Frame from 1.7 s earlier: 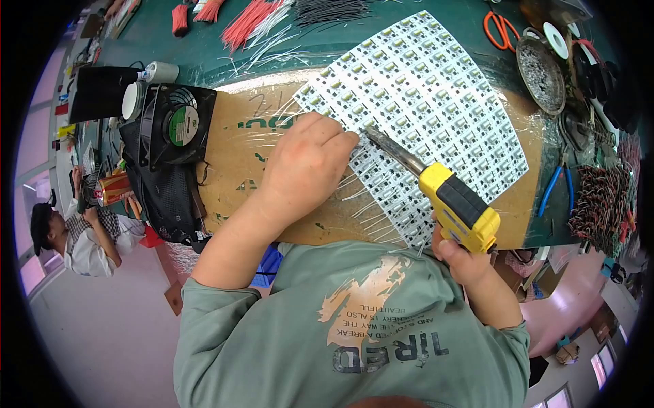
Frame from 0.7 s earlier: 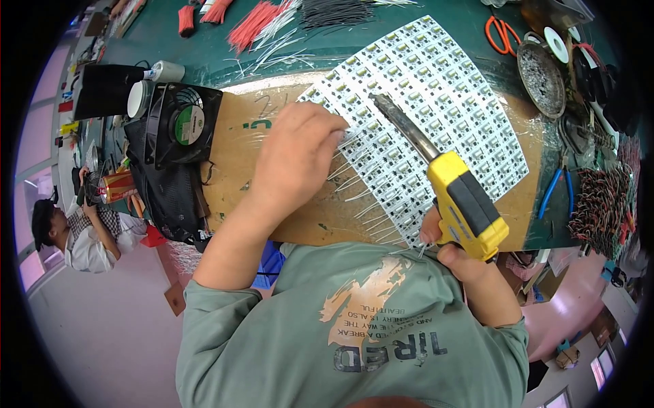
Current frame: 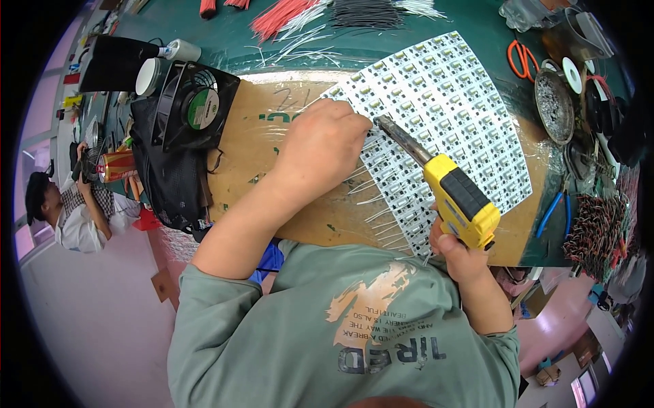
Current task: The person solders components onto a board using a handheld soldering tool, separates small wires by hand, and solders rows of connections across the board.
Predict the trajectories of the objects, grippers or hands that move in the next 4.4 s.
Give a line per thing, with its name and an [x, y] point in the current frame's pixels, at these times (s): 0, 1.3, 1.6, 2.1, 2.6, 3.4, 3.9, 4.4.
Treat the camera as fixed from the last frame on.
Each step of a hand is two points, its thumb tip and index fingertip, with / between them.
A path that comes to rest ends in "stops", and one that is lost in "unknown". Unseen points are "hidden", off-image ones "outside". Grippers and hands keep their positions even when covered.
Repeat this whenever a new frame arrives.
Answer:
right hand: [432, 241]/[436, 214] [435, 242]/[438, 224] [428, 238]/[433, 231] [435, 242]/[438, 218] [434, 246]/[437, 220] [431, 243]/[434, 228] [429, 245]/[433, 221] [438, 242]/[438, 219]

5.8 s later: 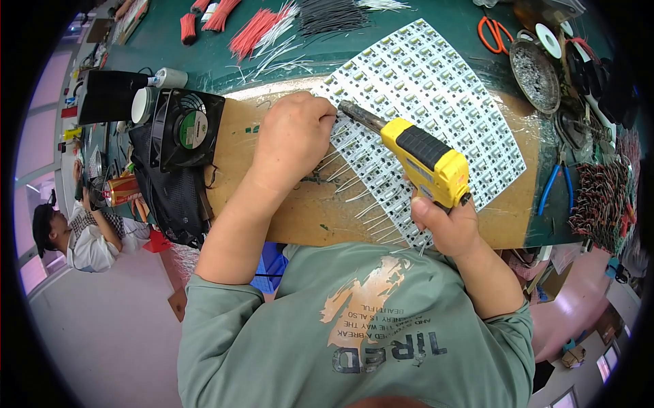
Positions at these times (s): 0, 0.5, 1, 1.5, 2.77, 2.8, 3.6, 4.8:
yellow soldering gun: [418, 154] [417, 153] [425, 158] [424, 158] [443, 150] [444, 147] [410, 132] [410, 134]
left hand: [329, 116]/[329, 113] [329, 116]/[329, 114] [327, 116]/[328, 116] [323, 120]/[325, 122] [327, 120]/[328, 116] [326, 119]/[327, 115] [319, 105]/[320, 99] [321, 104]/[319, 101]
right hand: [411, 204]/[409, 178] [411, 204]/[408, 177] [417, 212]/[413, 192] [417, 209]/[414, 188] [427, 207]/[427, 191] [428, 205]/[429, 189] [403, 186]/[401, 160] [403, 182]/[401, 163]

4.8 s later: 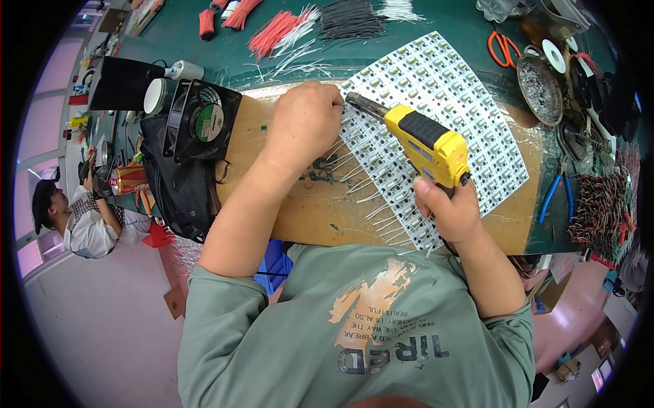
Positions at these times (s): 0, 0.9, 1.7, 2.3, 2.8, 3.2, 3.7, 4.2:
yellow soldering gun: [421, 140] [422, 137] [599, 197] [543, 152] [427, 148] [425, 145] stops
right hand: [414, 185]/[411, 168] [413, 182]/[412, 174] [570, 204]/[572, 168] [523, 195]/[515, 153] [416, 205]/[419, 186] [416, 195]/[415, 170] stops

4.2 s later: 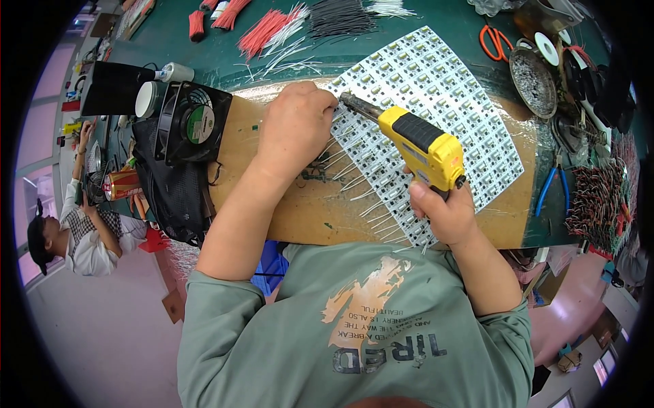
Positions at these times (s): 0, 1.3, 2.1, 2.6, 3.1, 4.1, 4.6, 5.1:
yellow soldering gun: [415, 141] [543, 160] [476, 132] [433, 119] [426, 124] [498, 118] [511, 109] [502, 107]
right hand: [409, 189]/[407, 169] [504, 204]/[511, 162] unknown

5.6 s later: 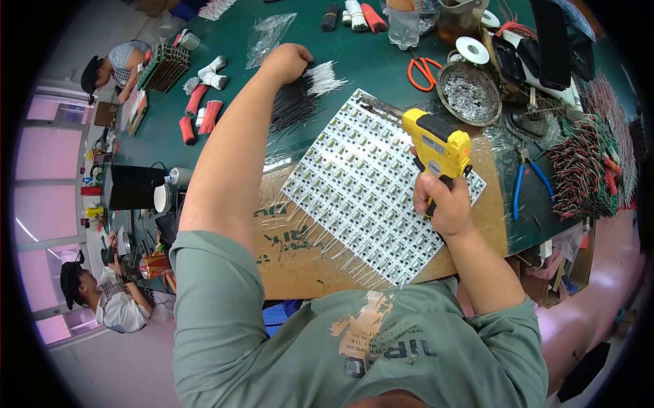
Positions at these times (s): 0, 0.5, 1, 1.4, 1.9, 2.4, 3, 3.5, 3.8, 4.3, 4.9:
yellow soldering gun: [431, 139] [430, 139] [429, 139] [428, 139] [436, 135] [405, 154] [382, 165] [376, 173] [487, 126] [515, 139] [499, 152]
small bunch of short white wires: hidden hidden [317, 66] [319, 50] [380, 162] [387, 211] [355, 197] [358, 195] [307, 177] [293, 162] [308, 173]
left hand: [305, 64]/[308, 60] [313, 68]/[309, 67] [314, 70]/[310, 65] [320, 57]/[316, 61] [379, 169]/[378, 172] [388, 217]/[387, 209] [347, 182]/[357, 185] [351, 186]/[364, 187] [297, 174]/[308, 173] [281, 159]/[293, 155] [297, 171]/[309, 168]

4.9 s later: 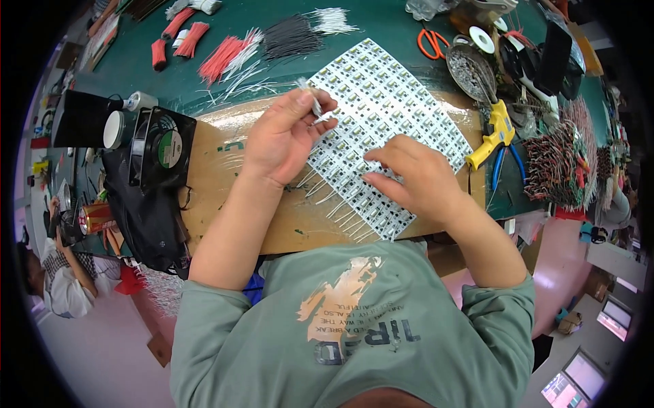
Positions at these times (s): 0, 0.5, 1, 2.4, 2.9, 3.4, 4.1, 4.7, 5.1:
small bunch of short white wires: [313, 101] [327, 111] [343, 121] [337, 118] [338, 115] [331, 112] [337, 119] [357, 141] [365, 142]
left hand: [300, 96]/[315, 96] [317, 106]/[329, 109] [337, 118]/[345, 119] [331, 110]/[341, 113] [331, 109]/[339, 113] [328, 108]/[339, 112] [333, 112]/[347, 116] [358, 147]/[363, 148] [360, 148]/[366, 153]
right hand: [371, 180]/[371, 164] [356, 153]/[356, 144] [353, 136]/[352, 137] [354, 132]/[356, 133] [351, 121]/[348, 114] [339, 141]/[346, 101] [341, 139]/[338, 79] [363, 139]/[361, 133] [373, 143]/[369, 134]

